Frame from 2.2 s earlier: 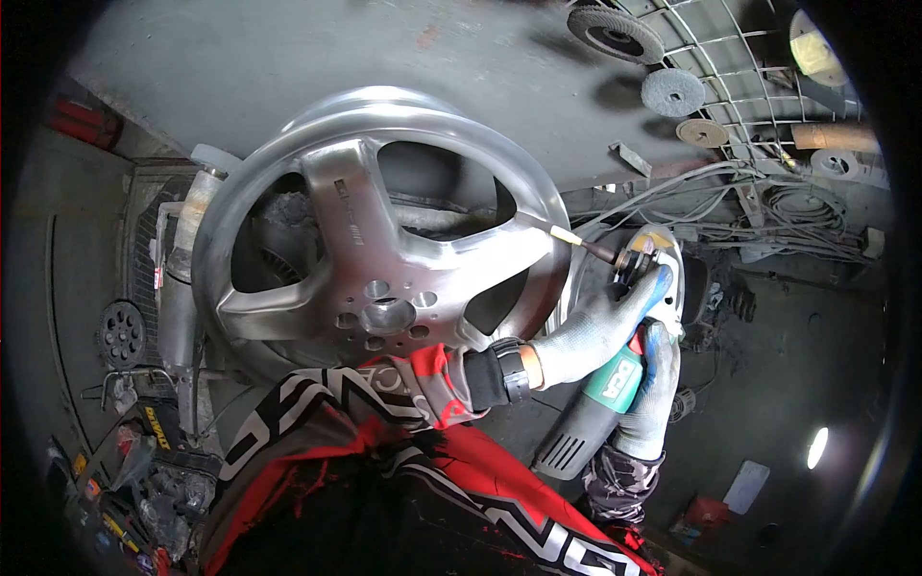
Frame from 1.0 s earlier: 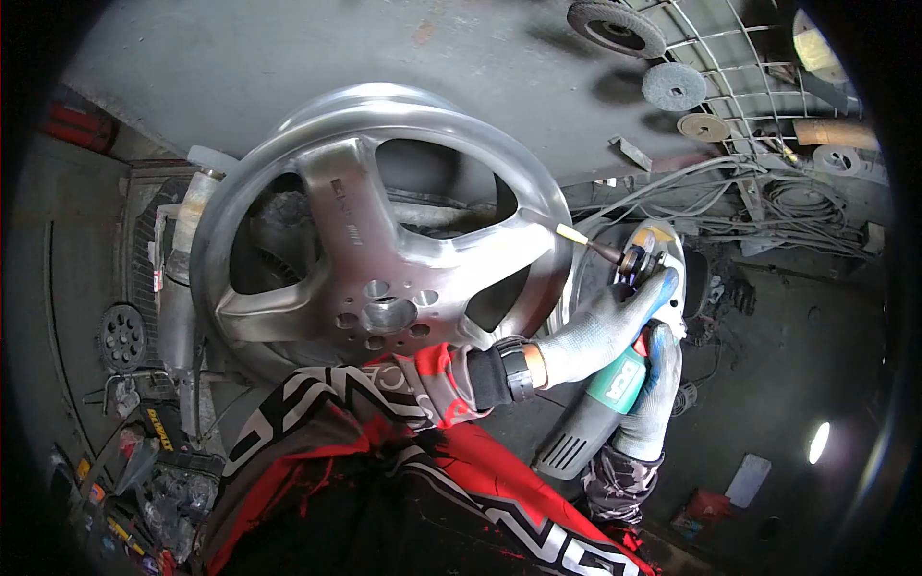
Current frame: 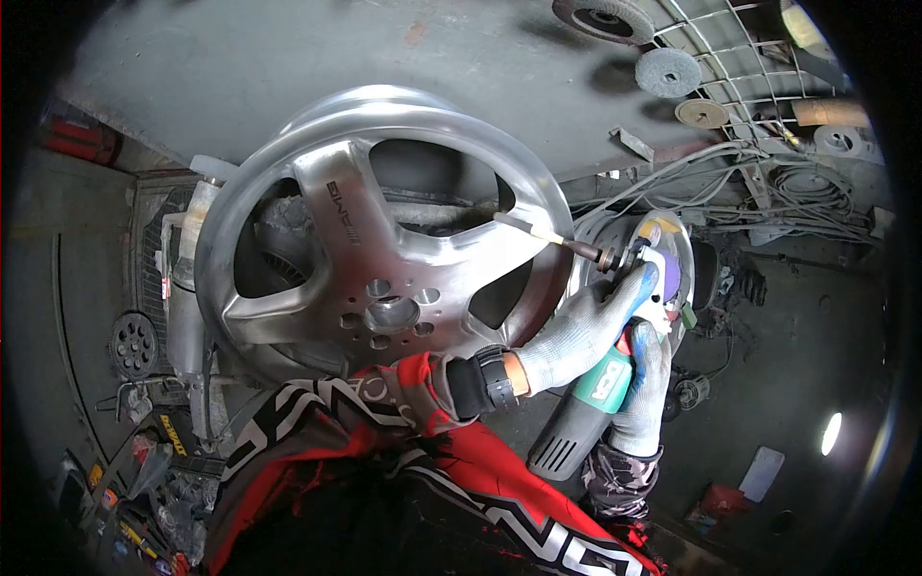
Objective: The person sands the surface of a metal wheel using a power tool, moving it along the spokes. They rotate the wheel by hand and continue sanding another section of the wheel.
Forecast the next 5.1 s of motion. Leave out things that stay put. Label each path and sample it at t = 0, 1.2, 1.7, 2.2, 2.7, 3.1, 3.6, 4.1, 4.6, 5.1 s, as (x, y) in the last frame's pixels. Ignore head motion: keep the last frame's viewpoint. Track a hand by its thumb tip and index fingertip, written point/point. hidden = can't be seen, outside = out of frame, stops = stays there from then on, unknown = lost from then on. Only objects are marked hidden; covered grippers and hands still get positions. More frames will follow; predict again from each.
green and black angle grinder with sanding attachment: (614, 361) (609, 362) (615, 360) (600, 367) (614, 359) (616, 356) (598, 372) (610, 369) (593, 380) (605, 373)
left hand: (646, 281)/(641, 283) (643, 293)/(637, 292) (653, 279)/(655, 300) (627, 285)/(633, 298) (654, 277)/(656, 301) (662, 267)/(670, 298) (626, 297)/(629, 299) (655, 294)/(653, 310) (613, 337)/(630, 301) (652, 312)/(633, 320)
right hand: (638, 327)/(635, 297) (627, 334)/(650, 295) (635, 332)/(651, 297) (617, 341)/(636, 299) (636, 327)/(656, 294) (640, 324)/(656, 291) (612, 344)/(633, 302) (628, 343)/(651, 307) (609, 359)/(625, 320) (639, 348)/(625, 324)

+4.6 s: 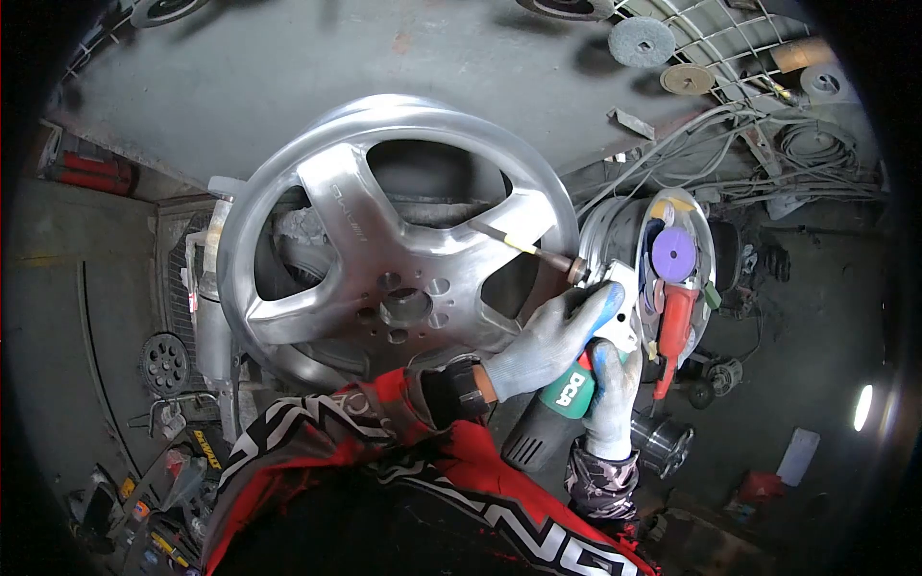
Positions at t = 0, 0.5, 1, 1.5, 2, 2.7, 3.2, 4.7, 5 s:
green and black angle grinder with sanding attachment: (581, 367) (598, 359) (568, 375) (592, 354) (549, 382) (578, 364) (529, 394) (569, 359) (614, 339)
left hand: (595, 321)/(613, 282) (639, 293)/(627, 303) (592, 315)/(586, 314) (640, 294)/(605, 304) (579, 322)/(570, 323) (631, 317)/(613, 304) (572, 338)/(536, 342) (592, 307)/(576, 295) (632, 294)/(635, 272)
right hand: (597, 344)/(619, 303) (632, 332)/(618, 307) (595, 351)/(587, 324) (627, 331)/(608, 307) (576, 358)/(573, 328) (614, 343)/(601, 316) (566, 369)/(556, 335) (591, 328)/(572, 320) (645, 308)/(624, 314)

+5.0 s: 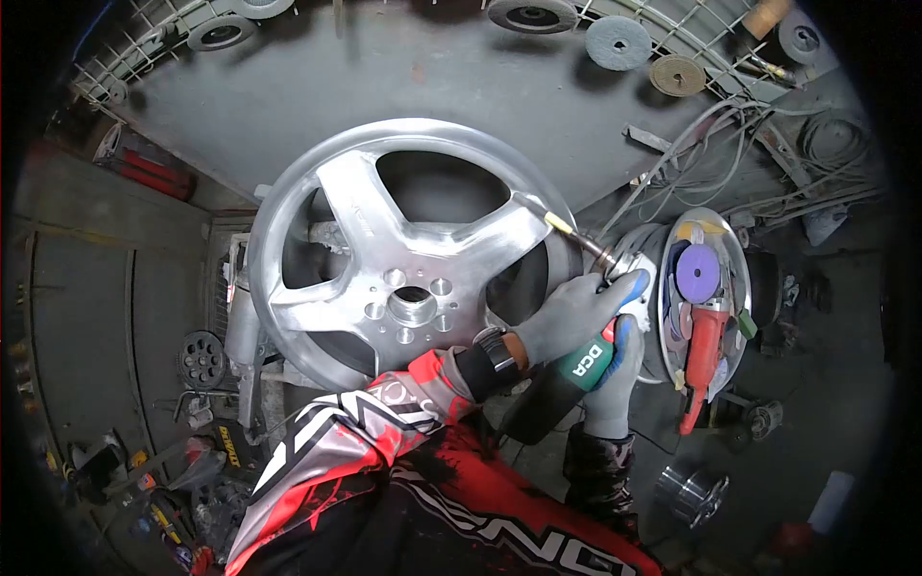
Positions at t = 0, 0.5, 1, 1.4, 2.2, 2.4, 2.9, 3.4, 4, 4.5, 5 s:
green and black angle grinder with sanding attachment: (595, 346) (527, 387) (536, 386) (543, 374) (536, 381) (555, 372) (502, 388) (546, 375) (528, 373) stops
left hand: (615, 299)/(623, 279) (564, 327)/(578, 324) (587, 319)/(588, 333) (592, 289)/(615, 312) (587, 298)/(614, 321) (603, 285)/(627, 310) (544, 316)/(574, 330) (595, 280)/(622, 314) (571, 294)/(605, 310) (581, 285)/(611, 315) (575, 285)/(612, 308)
right hand: (627, 314)/(603, 319) (551, 366)/(581, 337) (576, 362)/(581, 334) (579, 353)/(627, 334) (568, 360)/(618, 335) (586, 348)/(639, 331) (519, 366)/(587, 339) (580, 346)/(634, 324) (549, 347)/(610, 321) (560, 346)/(614, 319) (550, 342)/(615, 317)

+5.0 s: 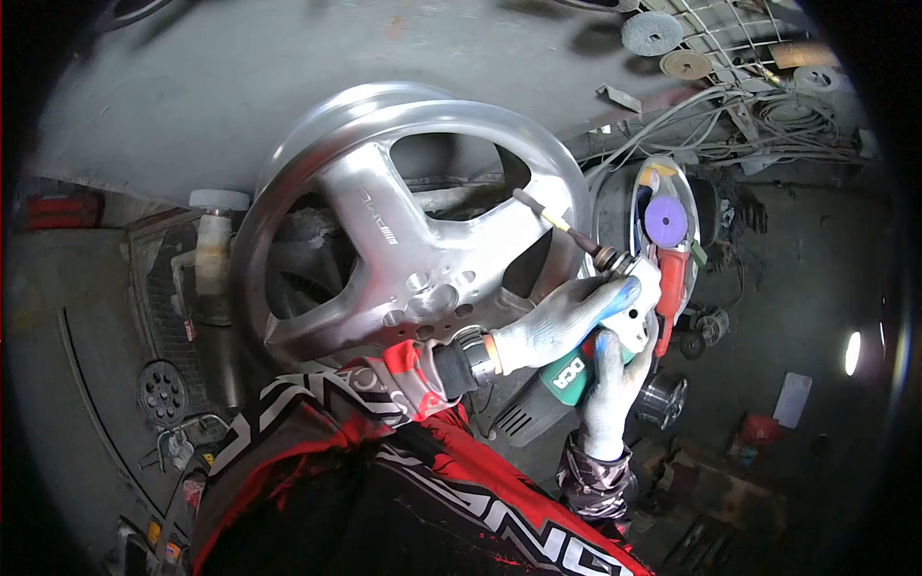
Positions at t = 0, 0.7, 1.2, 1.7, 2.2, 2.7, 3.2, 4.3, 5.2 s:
green and black angle grinder with sanding attachment: (581, 359) (582, 357) (583, 352) (573, 361) (589, 350) (586, 355) (567, 368) (553, 385) (567, 387)
left hand: (624, 286)/(636, 291) (622, 281)/(632, 288) (621, 280)/(634, 290) (607, 285)/(619, 292) (634, 274)/(650, 292) (626, 283)/(641, 298) (603, 301)/(612, 299) (586, 321)/(598, 312) (602, 344)/(617, 318)
right hand: (599, 332)/(638, 297) (601, 329)/(629, 294) (597, 327)/(643, 291) (582, 335)/(621, 294) (608, 324)/(649, 292) (603, 327)/(646, 296) (574, 345)/(623, 303) (560, 362)/(611, 316) (586, 365)/(623, 326)

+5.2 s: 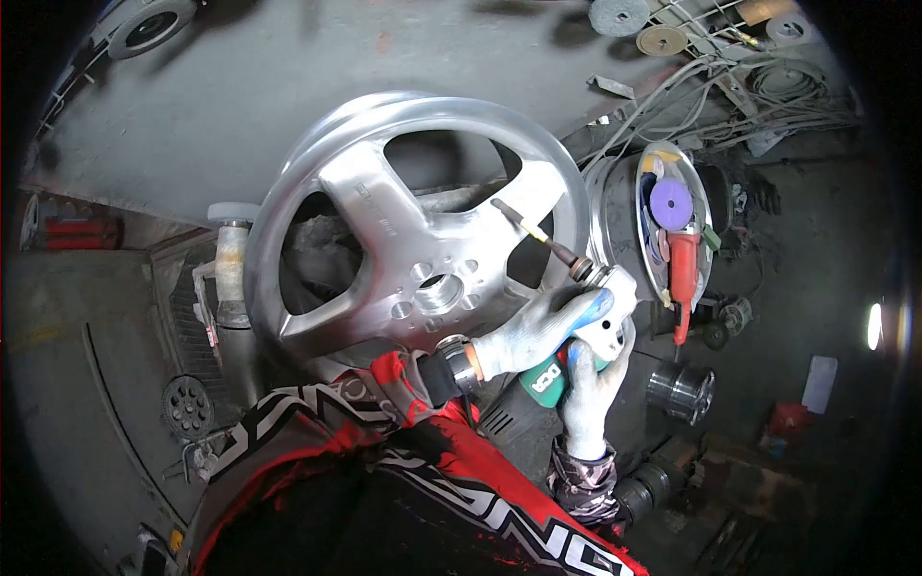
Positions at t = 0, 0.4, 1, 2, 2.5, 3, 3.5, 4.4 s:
green and black angle grinder with sanding attachment: (559, 366) (550, 377) (572, 391) (562, 334) (531, 356) (552, 338) stops
left hand: (590, 318)/(606, 292) (586, 321)/(578, 313) (567, 423)/(591, 367) (555, 379)/(580, 335) (519, 397)/(549, 340) (544, 380)/(575, 332) (547, 381)/(573, 340) (545, 386)/(573, 341)
right hand: (574, 341)/(616, 302) (575, 365)/(592, 311) (522, 420)/(602, 347) (595, 305)/(561, 296) (522, 373)/(534, 314) (557, 343)/(552, 305) (575, 334)/(563, 300) (532, 375)/(576, 305)

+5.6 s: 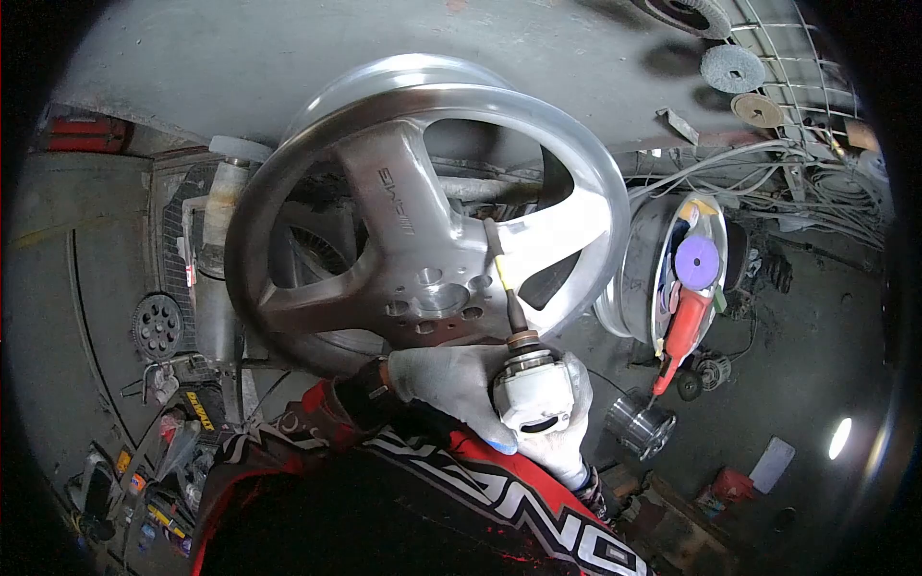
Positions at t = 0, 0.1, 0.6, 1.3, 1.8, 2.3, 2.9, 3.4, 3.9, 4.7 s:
green and black angle grinder with sanding attachment: (532, 393) (526, 392) (548, 387) (514, 390) (517, 389) (517, 390) (508, 394) (565, 377) (544, 385) (532, 389)
left hand: (510, 444)/(550, 390) (503, 445)/(544, 381) (526, 440)/(564, 391) (494, 441)/(529, 386) (490, 444)/(534, 389) (493, 447)/(530, 395) (481, 451)/(525, 389) (553, 429)/(583, 392) (526, 438)/(562, 396) (514, 440)/(547, 391)
right hand: (557, 377)/(529, 351) (532, 392)/(522, 353) (548, 400)/(560, 351) (518, 390)/(519, 352) (514, 393)/(516, 354) (522, 388)/(518, 351) (531, 386)/(506, 357) (616, 393)/(587, 345) (512, 412)/(573, 352) (575, 376)/(544, 352)

